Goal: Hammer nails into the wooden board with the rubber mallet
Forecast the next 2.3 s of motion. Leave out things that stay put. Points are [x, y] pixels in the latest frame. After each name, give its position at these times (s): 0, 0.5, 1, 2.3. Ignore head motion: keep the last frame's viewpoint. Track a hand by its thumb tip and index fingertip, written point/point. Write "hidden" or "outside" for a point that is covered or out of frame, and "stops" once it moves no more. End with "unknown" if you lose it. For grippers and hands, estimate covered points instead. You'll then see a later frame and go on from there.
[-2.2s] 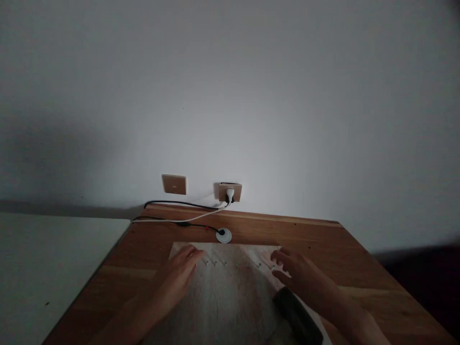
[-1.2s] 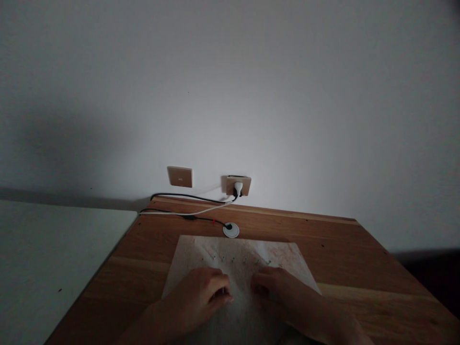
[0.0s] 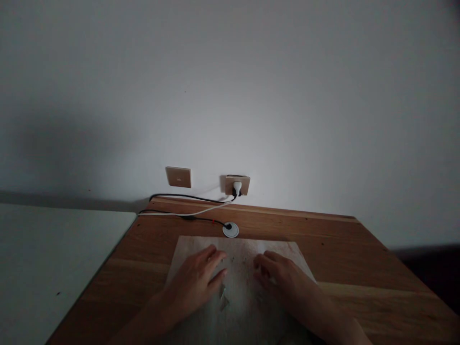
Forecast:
small metal nail: [228, 255] [229, 256] [227, 272] [238, 287]
left hand: [221, 271]/[226, 262] [222, 259]/[228, 264] [228, 276]/[221, 279] [228, 280]/[225, 281]
right hand: [260, 273]/[253, 274] [264, 260]/[254, 267] [264, 259]/[256, 271] [246, 264]/[243, 263]

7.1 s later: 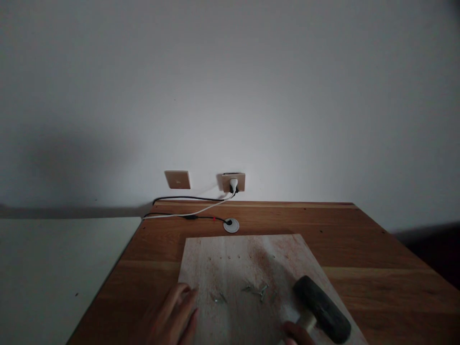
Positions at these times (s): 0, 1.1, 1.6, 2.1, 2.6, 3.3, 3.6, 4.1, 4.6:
black rubber mallet with wooden handle: hidden hidden hidden hidden [259, 243] [254, 249] [251, 248] [233, 246] [228, 257]
small metal nail: [215, 298] hidden [220, 294] [213, 250] [210, 257] [212, 259] [211, 258] [209, 259] hidden
left hand: [192, 313]/[198, 298] [212, 301]/[220, 297] [217, 302]/[215, 314] [208, 250]/[214, 251] [205, 256]/[210, 258] [206, 259]/[213, 262] [207, 259]/[212, 259] [207, 261]/[206, 234] [207, 264]/[207, 234]

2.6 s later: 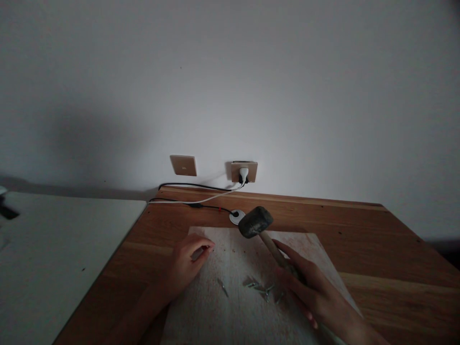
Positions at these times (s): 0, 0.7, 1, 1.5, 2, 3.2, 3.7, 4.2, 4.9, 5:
black rubber mallet with wooden handle: [267, 240] [262, 245] [258, 244] [239, 240] [232, 251] [234, 247] [231, 252] stops
left hand: [208, 246]/[213, 249] [209, 250]/[216, 253] [209, 250]/[215, 251] [210, 251]/[210, 224] [210, 255]/[211, 224] [209, 253]/[214, 229] stops
right hand: [274, 264]/[271, 244] [272, 270]/[269, 249] [270, 268]/[264, 247] [254, 265]/[248, 241] [248, 280]/[241, 251] [249, 277]/[241, 249] [247, 281]/[239, 253] stops

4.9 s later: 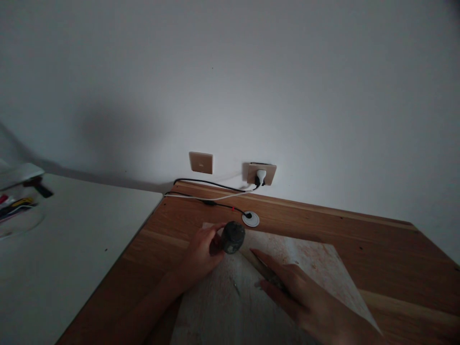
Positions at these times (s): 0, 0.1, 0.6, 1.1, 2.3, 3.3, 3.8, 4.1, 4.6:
black rubber mallet with wooden handle: [246, 252] [246, 252] [273, 233] [274, 233] [273, 233] [260, 248] [259, 252] [259, 251] [262, 248]
small metal nail: [235, 287] [235, 287] [235, 287] [237, 281] [237, 245] stops
left hand: [221, 249]/[227, 228] [221, 249]/[227, 229] [228, 270]/[228, 262] [234, 279]/[234, 287] [234, 247]/[240, 237] [234, 251]/[233, 214] [231, 252]/[236, 219] [234, 252]/[237, 221] [234, 251]/[240, 225]
right hand: [263, 283]/[252, 253] [263, 282]/[252, 253] [289, 263]/[274, 235] [290, 260]/[274, 234] [290, 261]/[272, 231] [280, 281]/[266, 252] [278, 283]/[264, 254] [279, 281]/[265, 253] [282, 279]/[269, 250]

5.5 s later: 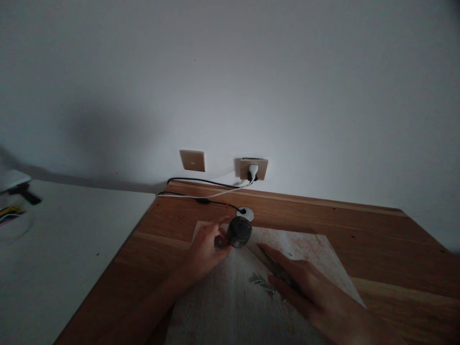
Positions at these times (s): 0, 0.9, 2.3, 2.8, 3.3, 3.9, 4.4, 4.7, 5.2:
black rubber mallet with wooden handle: [252, 246] [255, 244] [254, 247] [255, 245] [252, 250] [264, 239] [278, 232] stops
small metal nail: hidden hidden hidden hidden hidden hidden hidden [266, 286] [243, 241]
left hand: [226, 247]/[229, 219] [226, 247]/[231, 236] [227, 249]/[231, 220] [226, 247]/[233, 228] [225, 247]/[230, 220] [226, 244]/[228, 223] [262, 289]/[264, 287] [264, 287]/[263, 286] [240, 242]/[247, 245]
right hand: [272, 278]/[258, 248] [274, 275]/[261, 247] [274, 278]/[259, 248] [274, 275]/[262, 247] [271, 280]/[258, 249] [287, 269]/[273, 240] [296, 258]/[280, 229] [295, 258]/[277, 227] [295, 258]/[277, 223]

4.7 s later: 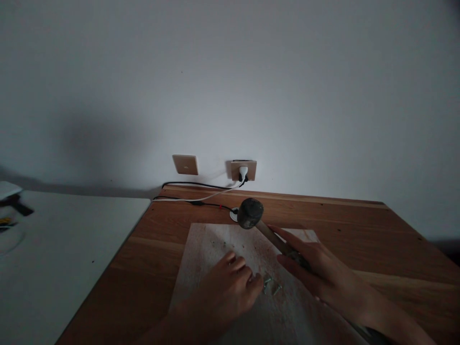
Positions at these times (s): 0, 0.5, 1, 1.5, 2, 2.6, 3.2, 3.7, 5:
black rubber mallet with wooden handle: [264, 229] [265, 229] [262, 230] [261, 231] [258, 231] [256, 239] [253, 252] stops
small metal nail: [257, 282] [235, 240] [233, 243] [233, 244] [235, 243] [234, 244] hidden hidden hidden
left hand: [255, 283]/[254, 282] [232, 241]/[238, 243] [230, 242]/[234, 244] [231, 244]/[235, 247] [229, 246]/[236, 244] [229, 247]/[233, 226] [227, 252]/[232, 224] [227, 249]/[232, 222] [227, 248]/[234, 225]
right hand: [279, 252]/[264, 225] [279, 252]/[264, 221] [276, 252]/[263, 227] [276, 254]/[262, 228] [273, 255]/[257, 228] [274, 265]/[262, 239] [267, 282]/[257, 254] [267, 280]/[256, 252] [272, 286]/[262, 254]

